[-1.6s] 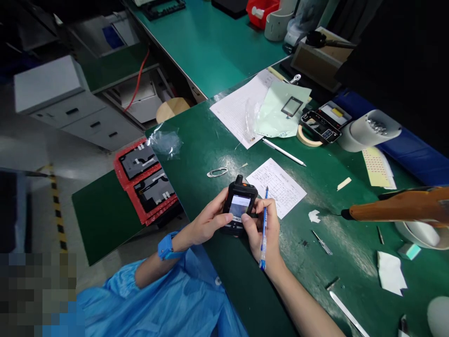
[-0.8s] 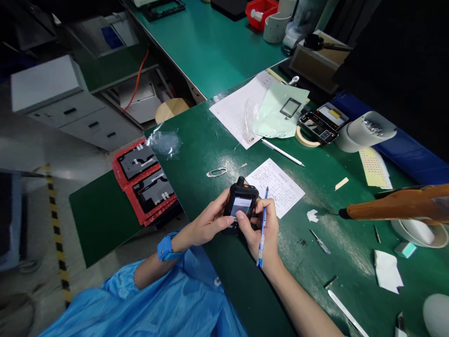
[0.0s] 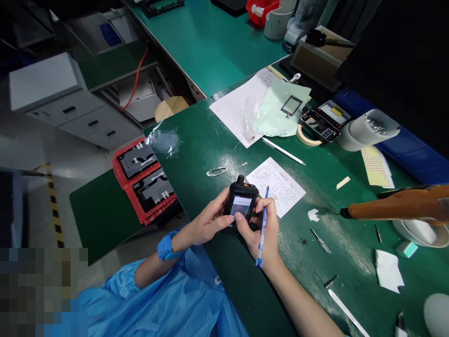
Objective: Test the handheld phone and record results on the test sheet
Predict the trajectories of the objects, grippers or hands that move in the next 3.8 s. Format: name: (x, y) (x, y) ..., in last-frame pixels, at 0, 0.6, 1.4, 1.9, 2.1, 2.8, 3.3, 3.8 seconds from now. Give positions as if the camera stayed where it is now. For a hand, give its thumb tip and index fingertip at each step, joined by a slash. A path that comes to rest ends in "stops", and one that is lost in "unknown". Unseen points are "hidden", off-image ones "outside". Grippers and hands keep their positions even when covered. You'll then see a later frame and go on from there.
left hand: (236, 215)/(249, 186) (234, 215)/(246, 186) (232, 214)/(242, 187) (235, 215)/(245, 187) (230, 213)/(240, 191) stops

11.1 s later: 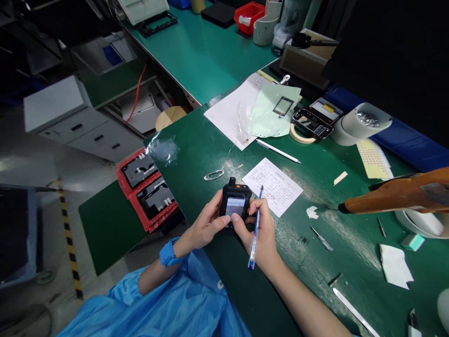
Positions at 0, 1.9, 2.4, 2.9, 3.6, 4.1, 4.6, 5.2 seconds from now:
blue ballpoint pen: (256, 227) (266, 292) (274, 284) (281, 277) (261, 228) (262, 228) (262, 228) (325, 235)
right hand: (233, 213)/(251, 216) outside/(227, 327) unknown

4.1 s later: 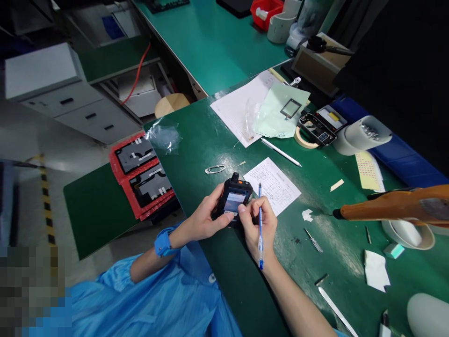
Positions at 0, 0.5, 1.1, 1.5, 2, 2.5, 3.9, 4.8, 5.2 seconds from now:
blue ballpoint pen: (260, 227) (261, 227) (321, 238) (290, 240) (263, 223) stops
right hand: (239, 203)/(255, 218) (240, 203)/(256, 218) (290, 195)/(282, 207) (267, 199)/(271, 206) (241, 201)/(255, 197) (237, 203)/(253, 196) (236, 204)/(252, 195) (233, 203)/(251, 194) (239, 204)/(250, 195)

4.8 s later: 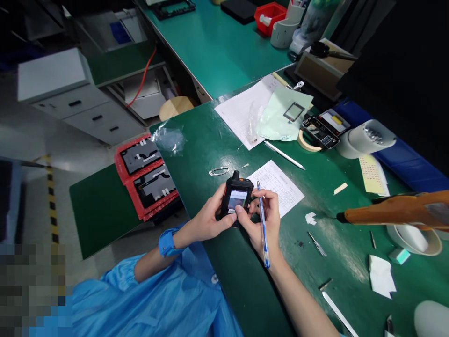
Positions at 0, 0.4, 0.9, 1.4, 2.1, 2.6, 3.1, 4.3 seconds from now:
black handheld phone: (236, 199) (236, 200) (235, 199) (235, 200) (235, 199) (231, 201) (227, 195) (272, 137)
blue ballpoint pen: (263, 224) (265, 226) (265, 226) (264, 227) (264, 229) (274, 233) (276, 229) (323, 205)
left hand: (239, 213)/(241, 185) (240, 212)/(241, 184) (240, 209)/(240, 185) (241, 212)/(241, 187) (242, 211)/(239, 184) (237, 211)/(233, 190) (235, 196)/(229, 190) (283, 116)/(283, 130)
right hand: (237, 206)/(254, 197) (243, 206)/(254, 198) (242, 208)/(252, 199) (241, 208)/(252, 198) (244, 207)/(251, 201) (256, 203)/(252, 204) (265, 204)/(256, 204) (299, 172)/(289, 179)

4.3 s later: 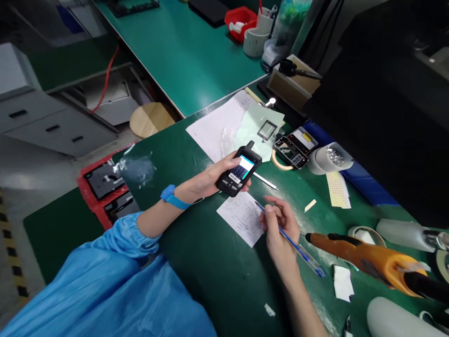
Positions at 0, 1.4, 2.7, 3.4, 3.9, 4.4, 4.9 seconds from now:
blue ballpoint pen: (288, 238) (279, 221) stops
left hand: (245, 157)/(253, 159) (245, 154)/(254, 169) stops
right hand: (266, 204)/(260, 206) (253, 196)/(261, 210) stops

